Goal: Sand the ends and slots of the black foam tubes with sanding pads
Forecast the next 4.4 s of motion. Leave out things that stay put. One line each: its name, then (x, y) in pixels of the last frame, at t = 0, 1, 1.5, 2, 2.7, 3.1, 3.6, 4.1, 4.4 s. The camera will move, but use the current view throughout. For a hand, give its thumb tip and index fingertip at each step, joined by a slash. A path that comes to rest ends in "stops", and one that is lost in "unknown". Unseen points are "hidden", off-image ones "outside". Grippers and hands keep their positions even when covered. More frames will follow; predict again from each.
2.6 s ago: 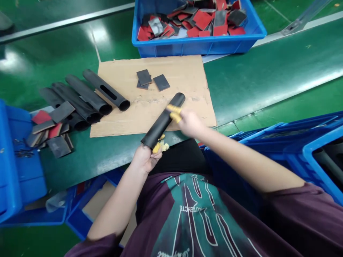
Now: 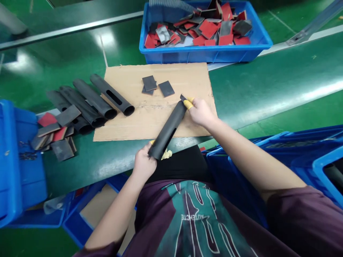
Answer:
black slotted foam tube: (168, 130) (169, 150) (175, 159) (190, 155) (184, 150) (198, 153) (188, 152) (180, 132) (174, 133)
red and black sanding pad: (185, 100) (216, 120) (247, 137) (249, 126) (226, 114) (259, 122) (234, 118) (228, 114) (223, 123)
left hand: (154, 158)/(159, 146) (149, 178)/(144, 179) (151, 192)/(146, 190) (165, 179)/(176, 190) (160, 178)/(157, 175) (163, 176)/(170, 189) (167, 178)/(157, 177) (165, 157)/(164, 150) (159, 156)/(157, 150)
right hand: (179, 109)/(174, 105) (230, 123)/(200, 132) (264, 149)/(216, 114) (296, 123)/(215, 119) (251, 92)/(207, 110) (309, 117)/(238, 108) (258, 103)/(212, 113) (228, 106)/(226, 103) (207, 132)/(212, 107)

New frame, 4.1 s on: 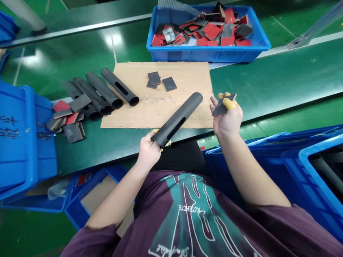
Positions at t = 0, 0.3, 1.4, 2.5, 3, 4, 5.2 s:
black slotted foam tube: (178, 119) (173, 119) (188, 118) (170, 115) (167, 115) (164, 116) (163, 116)
red and black sanding pad: (223, 106) (216, 109) (204, 109) (211, 112) (207, 112) (199, 107) (200, 108)
left hand: (164, 141)/(163, 134) (159, 139)/(157, 134) (187, 148)/(179, 140) (154, 126)/(152, 114) (160, 122)/(157, 109) (188, 118)/(184, 112) (184, 115)/(184, 111)
right hand: (223, 98)/(222, 95) (201, 117)/(207, 95) (191, 107)/(195, 101) (220, 98)/(207, 108) (216, 97)/(202, 108) (190, 104)/(195, 101) (192, 103)/(197, 102)

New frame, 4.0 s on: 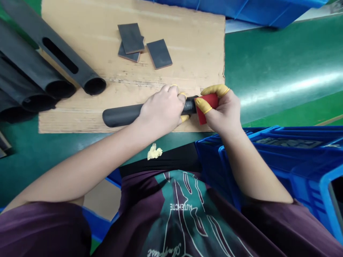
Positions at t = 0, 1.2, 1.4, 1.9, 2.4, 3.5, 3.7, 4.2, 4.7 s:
red and black sanding pad: (207, 106) (207, 106) (209, 104) (208, 110) (209, 109) (209, 114) (224, 118) (203, 112) (193, 114)
left hand: (186, 117)/(181, 107) (181, 113)/(180, 106) (182, 113)/(180, 106) (179, 115)/(180, 105) (179, 113)/(180, 105) (180, 115)/(181, 105) (179, 115)/(180, 104) (175, 117)/(170, 104) (171, 116)/(171, 107)
right hand: (194, 99)/(202, 94) (196, 96)/(202, 95) (194, 97)/(202, 97) (198, 97)/(203, 97) (200, 102)/(205, 99) (199, 103)/(206, 96) (213, 108)/(221, 97) (195, 108)/(199, 101) (188, 106)/(190, 102)

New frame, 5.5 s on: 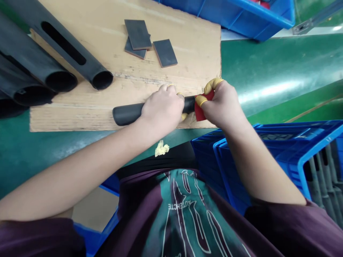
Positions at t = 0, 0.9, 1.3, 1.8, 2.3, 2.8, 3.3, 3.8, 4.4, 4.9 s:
red and black sanding pad: (203, 106) (203, 109) (190, 119) (199, 114) (205, 111) (198, 118) (191, 120) (192, 117) (187, 116) (201, 95)
right hand: (196, 103)/(201, 98) (195, 103)/(203, 102) (195, 103)/(202, 104) (199, 104)/(208, 106) (199, 103)/(208, 108) (196, 106)/(206, 111) (193, 104)/(203, 108) (195, 102)/(203, 107) (195, 101)/(195, 103) (194, 96)/(201, 80)

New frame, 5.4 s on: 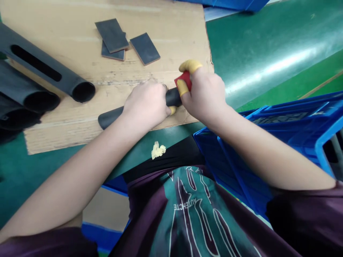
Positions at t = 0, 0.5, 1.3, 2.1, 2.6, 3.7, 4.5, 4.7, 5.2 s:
black slotted foam tube: (145, 106) (147, 106) (148, 108) (148, 106) (147, 106) (150, 106) (152, 106) (152, 108) (153, 113)
red and black sanding pad: (183, 82) (185, 90) (197, 104) (185, 92) (181, 95) (192, 90) (194, 86) (194, 88) (197, 94)
left hand: (171, 110)/(166, 101) (169, 109)/(166, 101) (170, 110)/(166, 101) (170, 110)/(163, 101) (169, 110)/(164, 102) (170, 110)/(166, 101) (172, 107)/(164, 94) unknown
right hand: (181, 91)/(180, 78) (178, 91)/(178, 83) (191, 95)/(193, 85) (181, 103)/(178, 88) (180, 101)/(176, 89) (185, 97)/(183, 84) (194, 89)/(189, 79) (195, 92)/(189, 81) (199, 99)/(192, 89)

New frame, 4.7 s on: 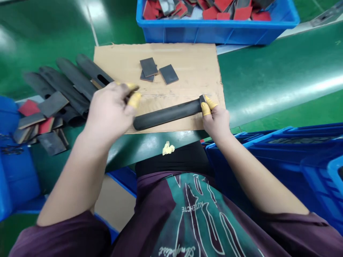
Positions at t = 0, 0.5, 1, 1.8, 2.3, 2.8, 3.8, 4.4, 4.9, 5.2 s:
black slotted foam tube: (168, 114) (168, 117) (171, 128) (170, 128) (173, 129) (171, 131) (175, 127) (170, 128) (169, 126) (171, 125)
red and black sanding pad: (203, 101) (205, 106) (180, 120) (200, 106) (190, 117) (204, 108) (201, 100) (192, 101) (195, 97) (202, 99)
right hand: (203, 104)/(200, 96) (206, 110)/(202, 102) (181, 122)/(179, 112) (195, 115)/(192, 106) (191, 120)/(188, 110) (198, 116)/(195, 105) (198, 109)/(196, 103) (191, 107)/(185, 98) (196, 101)/(191, 94) (200, 102)/(196, 96)

